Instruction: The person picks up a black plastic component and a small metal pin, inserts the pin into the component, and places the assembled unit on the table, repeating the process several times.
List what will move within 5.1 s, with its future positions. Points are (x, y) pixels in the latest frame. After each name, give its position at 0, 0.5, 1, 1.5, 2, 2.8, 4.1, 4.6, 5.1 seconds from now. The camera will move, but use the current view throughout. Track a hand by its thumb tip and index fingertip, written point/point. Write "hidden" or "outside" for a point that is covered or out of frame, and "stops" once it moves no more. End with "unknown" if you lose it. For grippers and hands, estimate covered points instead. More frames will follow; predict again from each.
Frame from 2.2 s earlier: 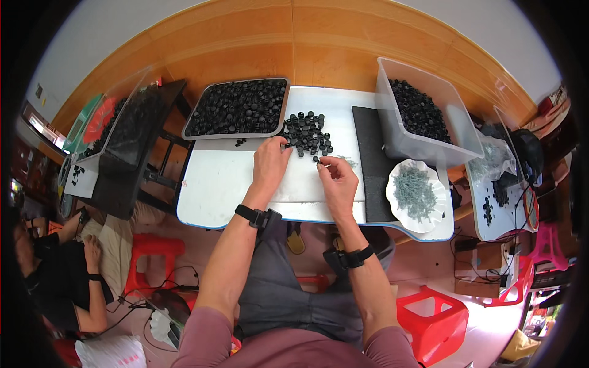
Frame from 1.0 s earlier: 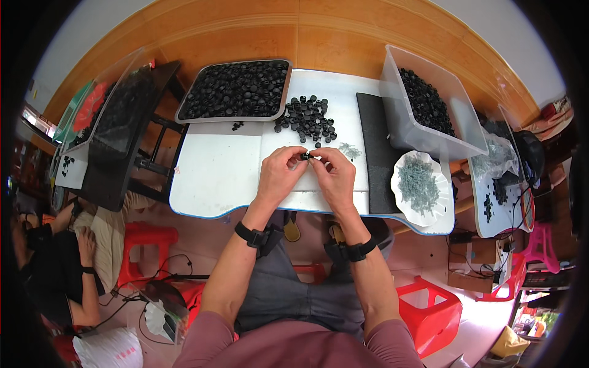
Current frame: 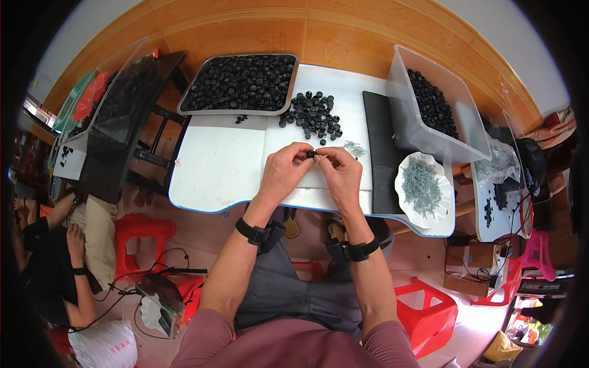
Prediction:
left hand: (312, 160)/(310, 148) (312, 161)/(310, 149) (312, 162)/(310, 149) (311, 162)/(308, 149) (310, 160)/(308, 149) (313, 161)/(308, 148) (261, 82)/(248, 66) unknown

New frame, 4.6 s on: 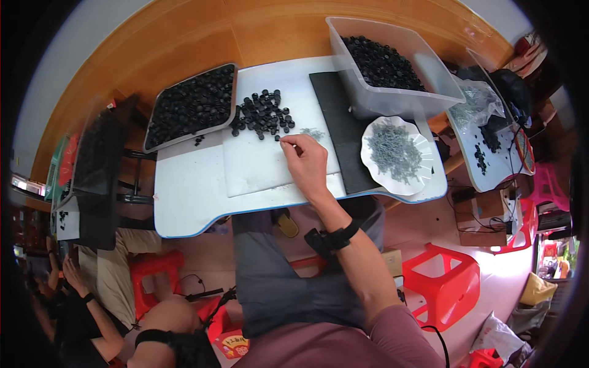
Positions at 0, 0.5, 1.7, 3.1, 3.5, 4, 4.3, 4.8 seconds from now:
right hand: (280, 145)/(280, 141) (280, 148)/(279, 144) (305, 135)/(304, 130) (292, 147)/(293, 144) (291, 149)/(292, 144) (300, 143)/(301, 139) (296, 145)/(296, 141) (290, 149)/(291, 145)

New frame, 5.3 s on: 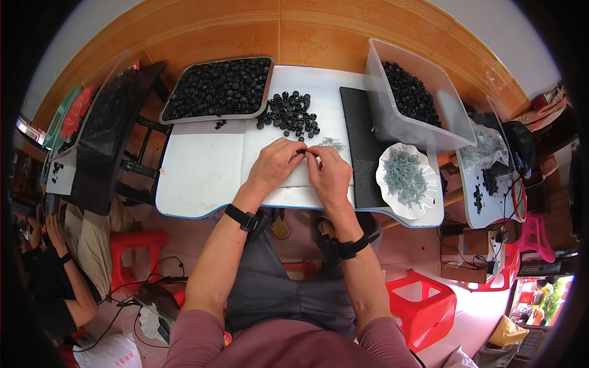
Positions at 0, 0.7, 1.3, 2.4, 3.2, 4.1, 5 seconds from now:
small black plastic wheel: (303, 151) (303, 148) (308, 150) (318, 148) (310, 149) (304, 153) (304, 155)
small black plastic wheel: hidden hidden hidden (293, 133) (299, 149) (300, 153) (301, 154)
left hand: (301, 155)/(304, 146) (302, 153)/(300, 142) (302, 156)/(301, 147) (293, 139)/(295, 127) (298, 155)/(297, 143) (299, 160)/(299, 147) (301, 160)/(300, 148)

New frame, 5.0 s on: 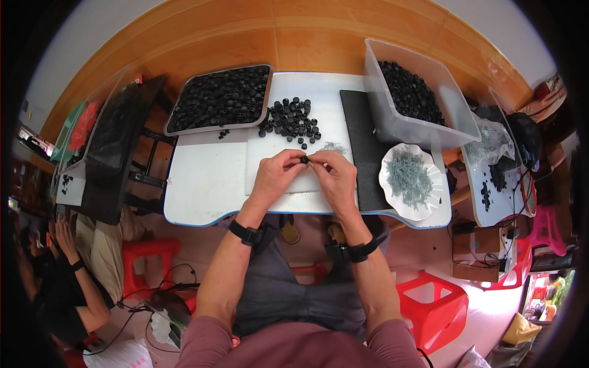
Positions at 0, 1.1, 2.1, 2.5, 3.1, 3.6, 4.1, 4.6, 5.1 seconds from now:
small black plastic wheel: hidden hidden hidden hidden hidden (261, 132) (288, 151) (299, 143) (299, 156)
left hand: (304, 166)/(302, 153) (302, 166)/(302, 155) (303, 163)/(303, 154) (303, 163)/(302, 154) (242, 101)/(238, 96) (261, 140)/(251, 136) (291, 154)/(289, 144) (298, 149)/(300, 142) (299, 161)/(298, 153)
right hand: (313, 162)/(312, 156) (310, 164)/(308, 159) (320, 157)/(321, 144) (319, 157)/(318, 149) (319, 157)/(317, 149) (318, 157)/(316, 149) (322, 155)/(322, 148) (314, 157)/(316, 154) (311, 158)/(313, 155)

